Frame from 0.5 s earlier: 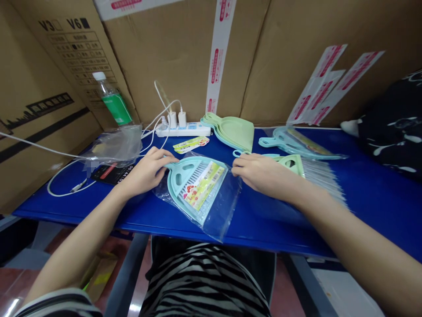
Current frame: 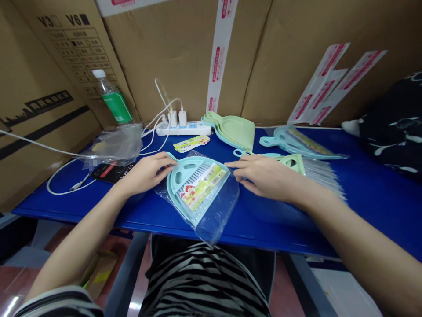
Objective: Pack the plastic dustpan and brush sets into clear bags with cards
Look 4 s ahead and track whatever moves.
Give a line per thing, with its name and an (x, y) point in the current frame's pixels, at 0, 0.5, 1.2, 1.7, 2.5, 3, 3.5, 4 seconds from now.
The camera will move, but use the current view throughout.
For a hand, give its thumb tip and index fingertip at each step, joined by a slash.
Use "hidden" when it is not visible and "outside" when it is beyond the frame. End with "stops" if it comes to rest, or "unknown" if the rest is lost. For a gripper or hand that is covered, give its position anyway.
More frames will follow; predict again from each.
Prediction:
bagged blue dustpan and brush set with card: (197, 187) (198, 183) (204, 181) (212, 179) stops
left hand: (173, 168)/(179, 169) (179, 173)/(184, 166) (181, 177)/(185, 176) (187, 214)/(199, 196) (189, 185)/(185, 192) (187, 185)/(186, 189) (185, 184)/(186, 185) (184, 183)/(186, 185)
right hand: (238, 176)/(242, 187) (243, 190)/(246, 201) (247, 202)/(247, 212) (238, 220)/(236, 210) (234, 195)/(224, 190) (239, 191)/(231, 187) stops

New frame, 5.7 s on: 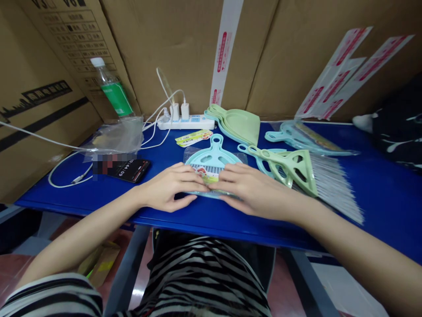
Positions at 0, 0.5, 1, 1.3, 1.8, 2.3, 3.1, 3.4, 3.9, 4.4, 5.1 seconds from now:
left hand: (196, 194)/(208, 196) (200, 203)/(212, 193) (198, 198)/(207, 187) (195, 195)/(207, 186) (195, 194)/(205, 181) (191, 189)/(199, 180) (188, 181)/(191, 181) (192, 186)/(205, 182) (198, 178)/(202, 175) (191, 181)/(203, 184) (176, 172)/(182, 186)
right hand: (220, 194)/(210, 193) (218, 199)/(206, 190) (226, 197)/(213, 191) (227, 194)/(216, 191) (238, 192)/(227, 189) (247, 190)/(239, 194) (244, 186)/(243, 194) (230, 186)/(223, 183) (222, 185)/(210, 175) (224, 187)/(216, 190) (243, 190)/(245, 195)

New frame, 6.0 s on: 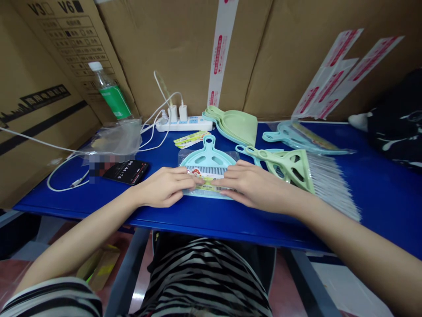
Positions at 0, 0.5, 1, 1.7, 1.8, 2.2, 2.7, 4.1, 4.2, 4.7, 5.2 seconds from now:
left hand: (182, 188)/(195, 194) (182, 188)/(197, 193) (181, 181)/(194, 188) (171, 175)/(177, 187) (171, 174)/(177, 187) (174, 176)/(178, 186) (182, 187)/(198, 191) (176, 175)/(179, 187) (176, 175)/(179, 187) (179, 178)/(186, 185) (173, 172)/(184, 180)
right hand: (219, 189)/(210, 189) (217, 188)/(210, 190) (224, 187)/(215, 190) (240, 188)/(233, 194) (241, 188)/(236, 194) (238, 184)/(246, 198) (217, 192)/(212, 188) (231, 186)/(259, 198) (231, 184)/(258, 198) (233, 182)/(240, 186) (235, 176)/(239, 175)

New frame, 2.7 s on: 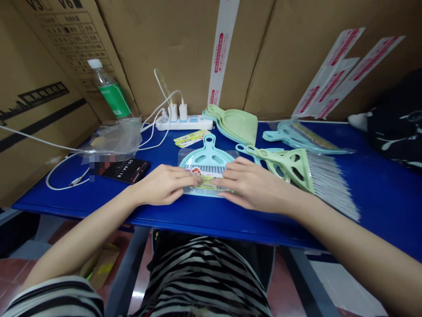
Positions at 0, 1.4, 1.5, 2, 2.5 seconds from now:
left hand: (182, 186)/(198, 190) (176, 174)/(179, 186) (176, 174)/(179, 186) (178, 177)/(186, 184) (173, 171)/(183, 179)
right hand: (217, 191)/(211, 187) (231, 185)/(258, 197) (231, 183)/(258, 197) (233, 181)/(239, 185) (235, 175)/(239, 174)

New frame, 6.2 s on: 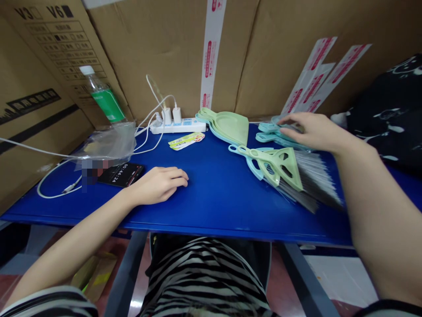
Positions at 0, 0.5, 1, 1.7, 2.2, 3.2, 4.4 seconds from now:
green plastic dustpan: (231, 126) (231, 126) (231, 126) (235, 124) (228, 122) (203, 161) (225, 197)
green hand brush with grey bristles: (291, 167) (291, 167) (279, 171) (275, 171) (276, 172) (266, 169) (240, 191)
left hand: (178, 183)/(184, 189) (177, 182)/(184, 188) (190, 183)/(195, 182) (224, 137)/(225, 141) (215, 130)/(217, 135) (198, 178)/(191, 182) (202, 166)/(194, 175)
right hand: (276, 132)/(274, 131) (252, 162)/(260, 160) (239, 159)/(246, 157) (236, 161)/(228, 159) (235, 163)/(227, 159) (233, 154)/(227, 150) (205, 180)/(200, 175)

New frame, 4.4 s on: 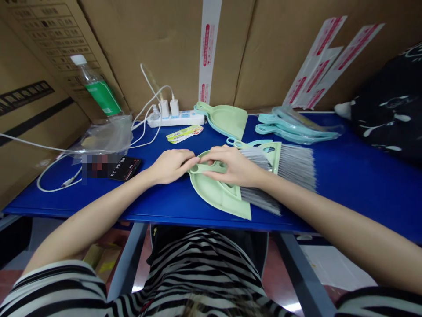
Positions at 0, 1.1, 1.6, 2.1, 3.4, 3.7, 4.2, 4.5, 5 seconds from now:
green plastic dustpan: (221, 189) (220, 191) (220, 191) (220, 190) (223, 187) (222, 186) (217, 181) (209, 172) (209, 166)
green hand brush with grey bristles: (233, 182) (230, 187) (222, 185) (211, 181) (210, 183) (211, 182) (204, 177) (196, 169) (197, 164)
left hand: (198, 159)/(191, 168) (197, 168)/(190, 173) (195, 167)/(190, 174) (189, 167)/(194, 171) (196, 175)/(193, 176) (196, 176)/(192, 177) (191, 171)/(189, 173) (183, 164)/(182, 167) (184, 158)/(183, 163)
right hand: (202, 173)/(197, 168) (210, 169)/(211, 171) (207, 163)/(206, 165) (215, 176)/(207, 170) (217, 194)/(198, 167) (219, 196)/(197, 167) (214, 189)/(195, 165) (210, 190)/(193, 161) (208, 190)/(194, 158)

